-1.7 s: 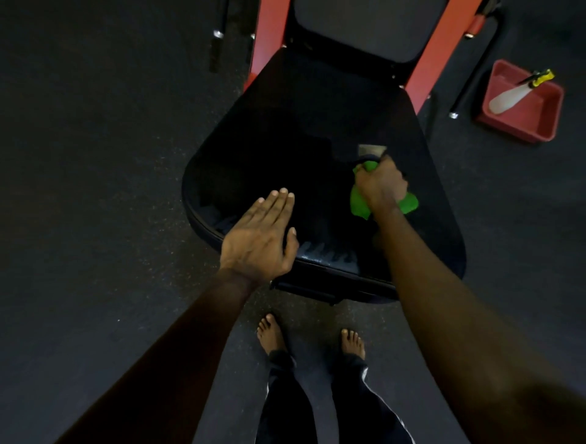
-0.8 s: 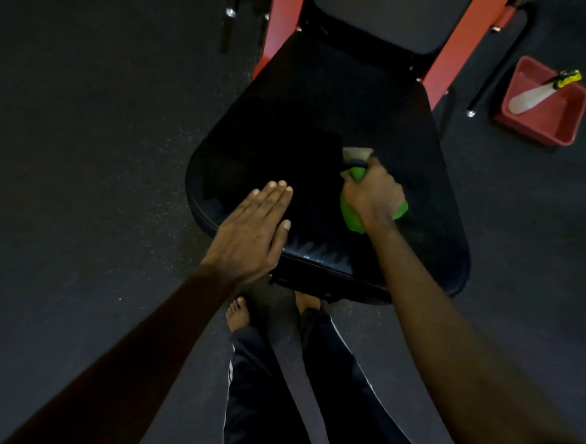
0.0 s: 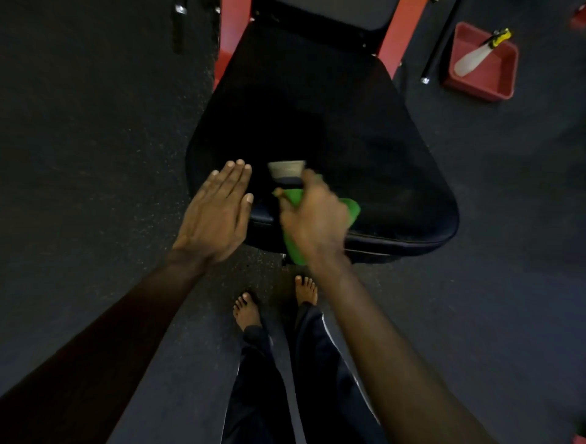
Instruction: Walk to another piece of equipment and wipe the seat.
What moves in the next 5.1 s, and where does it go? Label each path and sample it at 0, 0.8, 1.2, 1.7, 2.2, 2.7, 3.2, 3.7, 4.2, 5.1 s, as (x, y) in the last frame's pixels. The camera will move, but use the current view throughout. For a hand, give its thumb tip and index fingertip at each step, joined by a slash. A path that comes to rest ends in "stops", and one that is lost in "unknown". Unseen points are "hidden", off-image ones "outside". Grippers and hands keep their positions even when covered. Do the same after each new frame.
green cloth bunched with a small brush: (304, 207) (279, 207) (338, 232) (269, 216) (243, 203) (321, 230) (276, 229) (218, 190) stops
left hand: (248, 195)/(242, 165) (233, 194)/(234, 168) (220, 193)/(226, 163) (199, 184)/(207, 159) (194, 184)/(211, 161) (195, 182)/(208, 158) (196, 182)/(208, 158) (182, 178)/(202, 147) (179, 165)/(207, 140) (189, 133)/(210, 120)
right hand: (284, 195)/(300, 175) (248, 206)/(269, 180) (312, 215)/(333, 209) (250, 221)/(267, 192) (210, 214)/(223, 183) (280, 223)/(301, 209) (248, 239)/(279, 202) (179, 192)/(207, 163) (179, 184)/(213, 160) (186, 205)/(208, 160)

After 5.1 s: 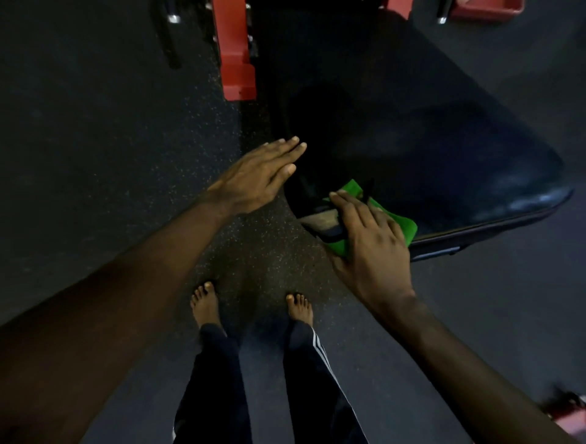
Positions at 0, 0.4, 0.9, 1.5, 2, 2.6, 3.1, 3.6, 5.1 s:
green cloth bunched with a small brush: (359, 220) (333, 197) (323, 191) (324, 192) (321, 183) (318, 179) (320, 181) (305, 147) (299, 136)
left hand: (292, 168)/(300, 145) (290, 161)/(303, 145) (284, 135)/(301, 135) (280, 134)/(297, 119) (279, 131)/(294, 112) (276, 124)/(294, 111) (283, 117)/(299, 97) (281, 110)/(300, 95) (273, 78)/(292, 66)
right hand: (324, 246)/(337, 193) (294, 206)/(322, 169) (288, 194)/(300, 158) (290, 196)/(307, 156) (279, 170)/(311, 143) (278, 175)/(312, 143) (278, 191)/(314, 147) (274, 150)/(302, 114) (266, 155)/(296, 108)

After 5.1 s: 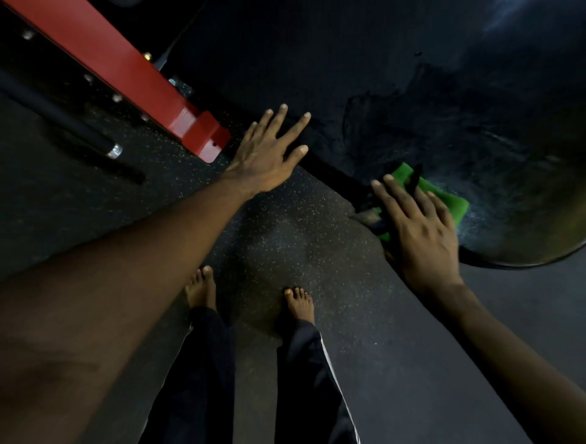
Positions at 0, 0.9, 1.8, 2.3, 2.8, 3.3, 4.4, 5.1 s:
green cloth bunched with a small brush: (414, 205) (396, 190) (379, 196) (385, 189) (369, 189) (332, 155) (345, 165) (345, 169)
left hand: (303, 148)/(304, 114) (301, 146)/(305, 112) (298, 151)/(307, 114) (298, 150)/(309, 116) (297, 149)/(306, 115) (282, 133)/(296, 107) (263, 110)/(273, 83) (246, 100)/(253, 71)
right hand: (386, 238)/(387, 180) (353, 202)/(367, 157) (333, 183)/(361, 166) (334, 180)/(358, 172) (329, 188)/(345, 161) (303, 169)/(313, 141) (305, 160)/(329, 147) (304, 160)/(332, 147)

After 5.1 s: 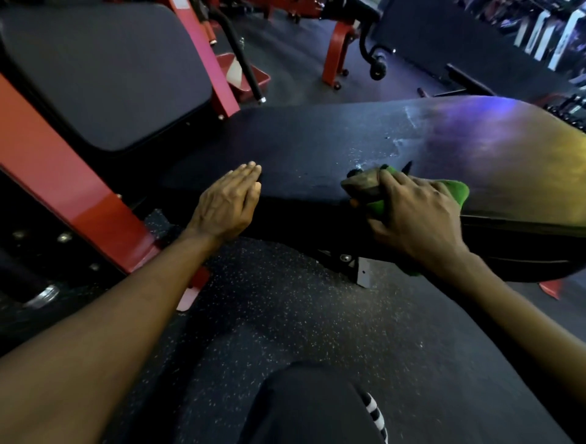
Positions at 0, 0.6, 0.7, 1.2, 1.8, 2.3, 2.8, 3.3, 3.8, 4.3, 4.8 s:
green cloth bunched with a small brush: (408, 196) (337, 191) (365, 196) (293, 184) (285, 185) (287, 187) (305, 190) (306, 189) (282, 185) (270, 180) (240, 172)
left hand: (256, 185)/(255, 167) (254, 185)/(254, 169) (255, 185)/(255, 169) (233, 185)/(232, 169) (230, 188)/(232, 170) (218, 184)/(219, 168) (209, 180)/(213, 165) (208, 179)/(213, 168) (208, 181)/(213, 165) (207, 179)/(211, 167) (183, 143)/(190, 137)
right hand: (355, 203)/(376, 189) (301, 204)/(320, 183) (329, 206)/(350, 185) (260, 203)/(275, 180) (253, 206)/(266, 181) (253, 210)/(265, 185) (269, 215)/(276, 184) (277, 219)/(283, 183) (245, 205)/(259, 179) (230, 199)/(247, 173) (199, 195)/(213, 167)

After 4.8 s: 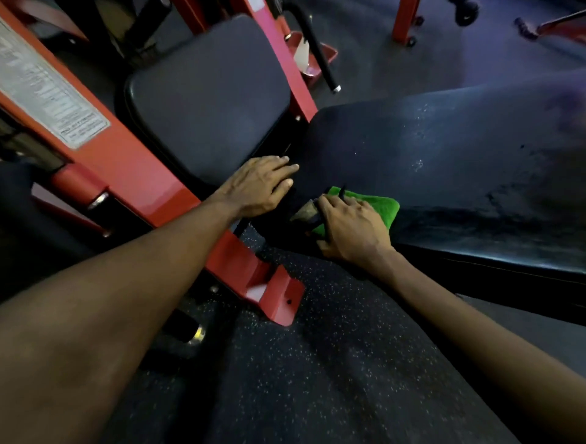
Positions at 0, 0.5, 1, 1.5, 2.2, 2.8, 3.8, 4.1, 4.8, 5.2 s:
green cloth bunched with a small brush: (348, 211) (305, 209) (301, 212) (292, 213) (304, 213) (295, 202) (306, 195) (338, 182) (362, 166) (353, 165)
left hand: (286, 181)/(287, 168) (230, 163)/(236, 138) (229, 170)/(232, 141) stops
right hand: (309, 238)/(318, 205) (268, 230)/(280, 206) (265, 233)/(276, 204) (264, 236)/(269, 206) (268, 232)/(276, 206) (264, 217)/(276, 198) (289, 192)/(294, 177) (305, 182)/(319, 172) (329, 162)/(346, 153) (321, 163)/(335, 154)

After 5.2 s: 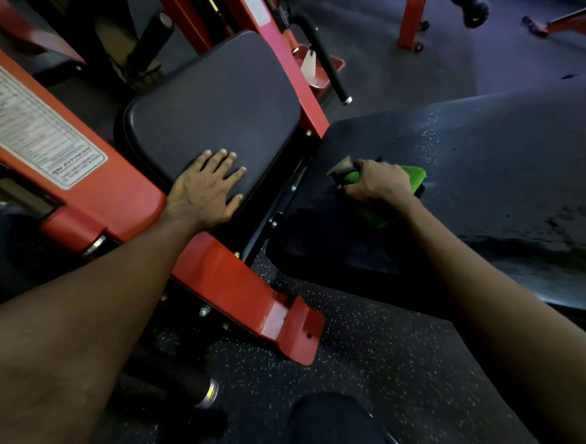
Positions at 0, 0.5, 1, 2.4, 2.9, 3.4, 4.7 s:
green cloth bunched with a small brush: (375, 185) (365, 184) (349, 191) (332, 171) (323, 175) (327, 183) (350, 159)
left hand: (238, 196)/(238, 165) (236, 194)/(233, 170) (239, 192)/(233, 170) (323, 208)/(288, 197) (328, 209)/(279, 197) (328, 204)/(273, 197) (322, 212)/(286, 198)
right hand: (339, 185)/(354, 173) (327, 181)/(339, 173) (317, 196)/(326, 182) (304, 183)/(306, 167) (298, 187)/(300, 172) (305, 201)/(301, 184) (324, 169)/(323, 153)

